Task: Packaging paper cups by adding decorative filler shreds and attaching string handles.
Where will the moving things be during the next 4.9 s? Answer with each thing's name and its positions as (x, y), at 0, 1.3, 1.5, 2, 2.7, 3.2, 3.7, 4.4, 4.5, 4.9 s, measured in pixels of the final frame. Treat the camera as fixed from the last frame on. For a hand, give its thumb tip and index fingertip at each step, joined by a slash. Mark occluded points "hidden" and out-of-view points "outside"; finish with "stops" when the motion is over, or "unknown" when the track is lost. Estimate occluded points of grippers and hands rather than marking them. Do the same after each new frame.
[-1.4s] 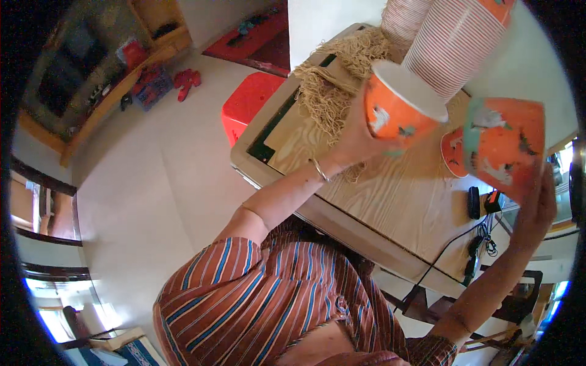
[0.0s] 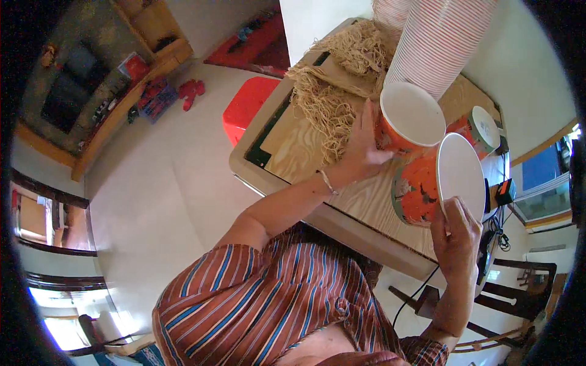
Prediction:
orange paper cup: (440, 183) (411, 188) (413, 189) (412, 188) (419, 190) stops
beige twine string: hidden hidden hidden (335, 155) (392, 207) (447, 212) (459, 228) (462, 208) (467, 203) (473, 206)
left hand: (392, 149)/(368, 100) (333, 153)/(329, 149) (337, 152)/(333, 149) (337, 149)/(333, 145) (382, 208)/(383, 196) (400, 207)/(402, 204) (439, 224)/(438, 216) (460, 204)/(457, 203) (462, 196)/(459, 199) (479, 191)/(459, 203)
right hand: (438, 216)/(443, 217) (366, 206)/(368, 199) (366, 209)/(369, 204) (362, 208)/(371, 203) (389, 205)/(390, 194) (496, 229)/(494, 220) (456, 242)/(468, 210) (462, 213)/(460, 213) (466, 213)/(464, 214) (473, 218)/(471, 217)

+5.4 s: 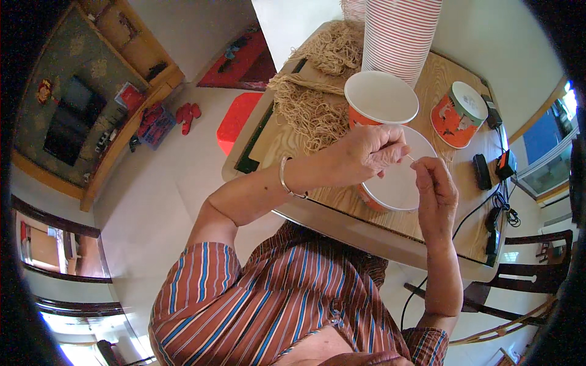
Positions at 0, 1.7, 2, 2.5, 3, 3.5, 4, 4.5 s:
orange paper cup: (396, 172) (396, 172) (396, 172) (395, 166) (409, 186) (409, 186) stops
beige twine string: (411, 160) (400, 161) (388, 166) (443, 166) (424, 160) (398, 154) (387, 139) (382, 137)
left hand: (404, 153)/(395, 160) (394, 161)/(392, 161) (377, 169)/(379, 167) (360, 195)/(369, 187) (373, 167)/(385, 161) (379, 148)/(385, 142) (374, 139)/(380, 135) (370, 136)/(375, 132)
right hand: (418, 168)/(418, 168) (404, 166)/(407, 164) (392, 172)/(395, 169) (462, 155)/(464, 153) (427, 164)/(428, 167) (402, 155)/(402, 162) (393, 142)/(390, 151) (386, 139)/(384, 147)

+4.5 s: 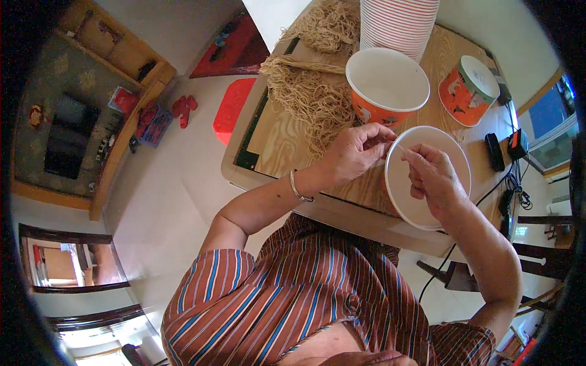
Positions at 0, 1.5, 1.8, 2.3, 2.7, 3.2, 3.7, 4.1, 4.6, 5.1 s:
beige twine string: (402, 149) (394, 147) (394, 147) (394, 147) (391, 146) (392, 148) (391, 149) (394, 150) (392, 147) (391, 153)
left hand: (386, 146)/(392, 139) (387, 142)/(389, 136) (383, 143)/(384, 136) (384, 144)/(387, 135) (382, 145)/(383, 134) (383, 146)/(383, 138) (384, 143)/(386, 137) (383, 148)/(386, 141) (384, 147)/(388, 139) (380, 170)/(379, 158)
right hand: (407, 153)/(403, 161) (398, 144)/(397, 153) (396, 144)/(397, 152) (397, 145)/(394, 155) (393, 145)/(393, 152) (396, 145)/(393, 154) (395, 146)/(390, 154) (396, 147)/(396, 155) (396, 145)/(394, 152) (393, 149)/(392, 168)

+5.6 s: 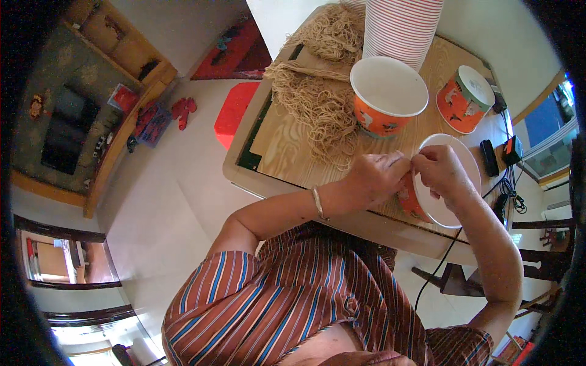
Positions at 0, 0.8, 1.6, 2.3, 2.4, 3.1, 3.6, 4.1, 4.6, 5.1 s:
orange paper cup: (440, 181) (442, 190) (432, 191) (431, 176) (430, 180) (429, 181) (437, 186) (438, 195) (444, 206) (443, 212)
beige twine string: (412, 161) (412, 169) (410, 169) (395, 172) (393, 173) (401, 167) (401, 182) (392, 189) (395, 182) (421, 194)
left hand: (403, 179)/(403, 168) (405, 184)/(405, 173) (401, 189)/(401, 171) (387, 183)/(386, 183) (383, 179)/(383, 181) (375, 169)/(382, 153) (394, 189)/(393, 185) (376, 194)/(373, 191) (375, 177)/(378, 176) (425, 188)/(425, 183)
right hand: (413, 156)/(418, 174) (413, 161)/(420, 181) (413, 169)/(417, 187) (404, 163)/(407, 171) (404, 168)/(409, 175) (398, 176)/(407, 182) (408, 175)/(412, 183) (408, 181)/(412, 186) (411, 188)/(420, 196) (416, 201)/(413, 209)

